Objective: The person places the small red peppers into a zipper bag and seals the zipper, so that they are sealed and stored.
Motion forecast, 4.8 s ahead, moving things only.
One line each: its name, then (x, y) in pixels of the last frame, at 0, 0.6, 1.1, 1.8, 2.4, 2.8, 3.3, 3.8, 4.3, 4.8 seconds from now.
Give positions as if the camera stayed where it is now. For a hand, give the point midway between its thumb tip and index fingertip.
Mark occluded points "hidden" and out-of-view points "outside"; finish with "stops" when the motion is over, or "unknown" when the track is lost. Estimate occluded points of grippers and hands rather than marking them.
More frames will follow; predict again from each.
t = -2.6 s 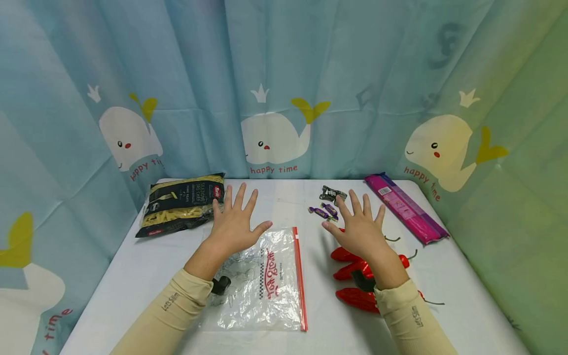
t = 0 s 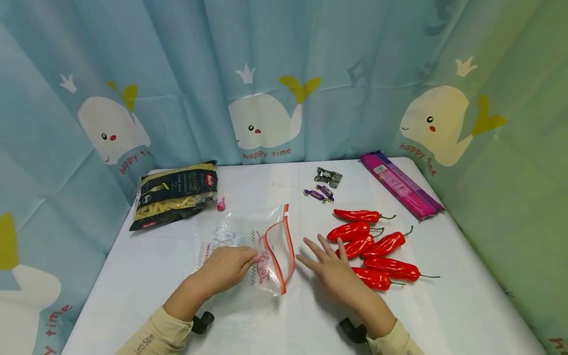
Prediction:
clear zipper bag with red seal: (244, 252) (236, 255) (236, 257) (236, 258) stops
small red pepper: (372, 279) (358, 280) (318, 267) (291, 267) (275, 267) (256, 273) (254, 280) stops
small red pepper: (357, 248) (357, 248) (357, 248) (357, 248) (357, 248) (357, 248) (357, 248) (345, 257) (314, 260) (293, 265)
left hand: (263, 264) (263, 267) (266, 270) (266, 270) (270, 271) (268, 272) (267, 272) (266, 272) (268, 272) (270, 274)
right hand: (321, 265) (377, 286) (338, 274) (335, 268) (324, 272) (296, 271) (339, 254) (357, 254) (323, 260) (308, 260)

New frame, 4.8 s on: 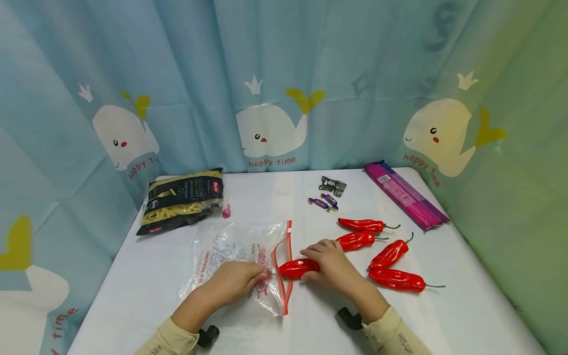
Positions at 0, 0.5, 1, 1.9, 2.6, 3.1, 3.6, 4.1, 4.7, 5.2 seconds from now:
small red pepper: (299, 268) (298, 269) (276, 265) (253, 260) stops
small red pepper: (398, 280) (398, 280) (398, 280) (398, 280) (395, 281) (394, 282) (368, 278) (314, 273) (293, 274) (293, 276)
right hand: (313, 267) (332, 269) (314, 268) (302, 268) (375, 269) (411, 284) (386, 286) (335, 278) (320, 271) (341, 282)

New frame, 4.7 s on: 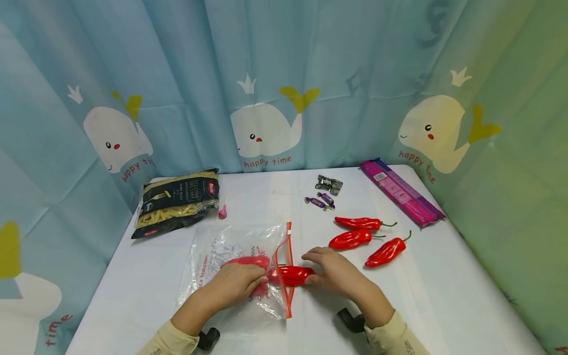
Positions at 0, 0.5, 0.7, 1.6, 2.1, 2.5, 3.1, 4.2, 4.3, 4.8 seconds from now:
small red pepper: (290, 275) (290, 277) (282, 278) (262, 278) (262, 278) (262, 278) (262, 278) hidden hidden hidden
small red pepper: (386, 253) (386, 253) (386, 253) (386, 253) (383, 257) (379, 252) (348, 260) (284, 275) stops
right hand: (317, 271) (338, 282) (329, 278) (326, 264) (403, 250) (403, 253) (371, 260) (314, 269) (323, 271) (328, 279)

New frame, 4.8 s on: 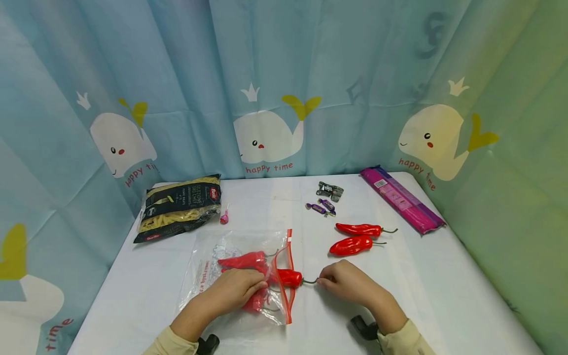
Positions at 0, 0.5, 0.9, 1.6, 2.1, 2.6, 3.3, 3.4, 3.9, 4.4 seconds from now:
small red pepper: (281, 278) (252, 265) (246, 258) stops
small red pepper: (351, 246) (351, 246) (351, 246) (350, 246) (342, 252) (312, 276) (286, 275) (286, 276) (284, 276) (278, 274)
right hand: (329, 284) (302, 275) (309, 269) (372, 245) (362, 256) (333, 276) (306, 276) (310, 276) (335, 289) (321, 278)

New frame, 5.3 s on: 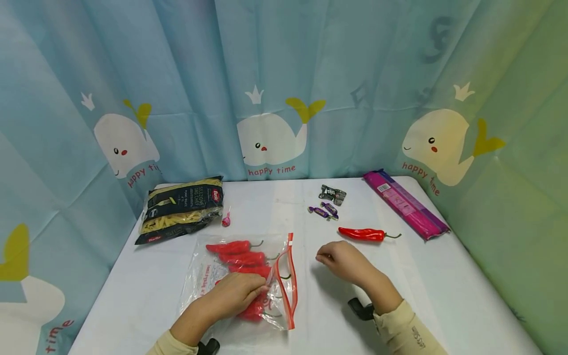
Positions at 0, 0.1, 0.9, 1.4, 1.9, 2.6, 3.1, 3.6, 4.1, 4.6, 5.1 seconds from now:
small red pepper: (362, 235) (362, 235) (360, 234) (329, 265) (299, 283) (289, 283) (288, 287) (285, 286) (266, 283) (257, 284) (257, 284)
left hand: (274, 295) (274, 295) (273, 295) (274, 293) (275, 294) (275, 295) (275, 295) (276, 295) (276, 295) (279, 301) (295, 237)
right hand: (328, 260) (341, 252) (382, 240) (356, 264) (323, 283) (336, 281) (337, 291) (330, 293) (304, 288) (314, 280) (337, 270)

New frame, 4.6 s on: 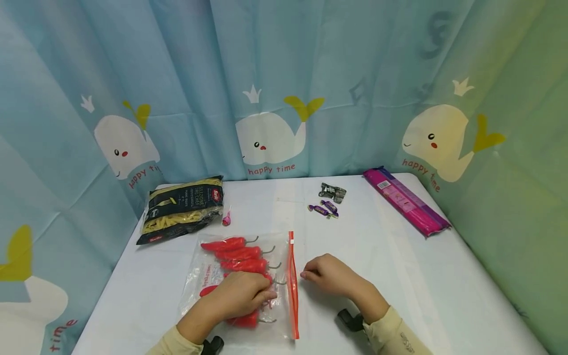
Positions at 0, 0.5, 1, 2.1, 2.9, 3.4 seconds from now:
clear zipper bag with red seal: (239, 282) (243, 286) (245, 286) (265, 254) (271, 248) (266, 242)
left hand: (279, 299) (295, 236) (303, 234) (287, 208) (235, 188) (204, 180)
right hand: (314, 278) (337, 268) (347, 259) (293, 213) (314, 216) (347, 222)

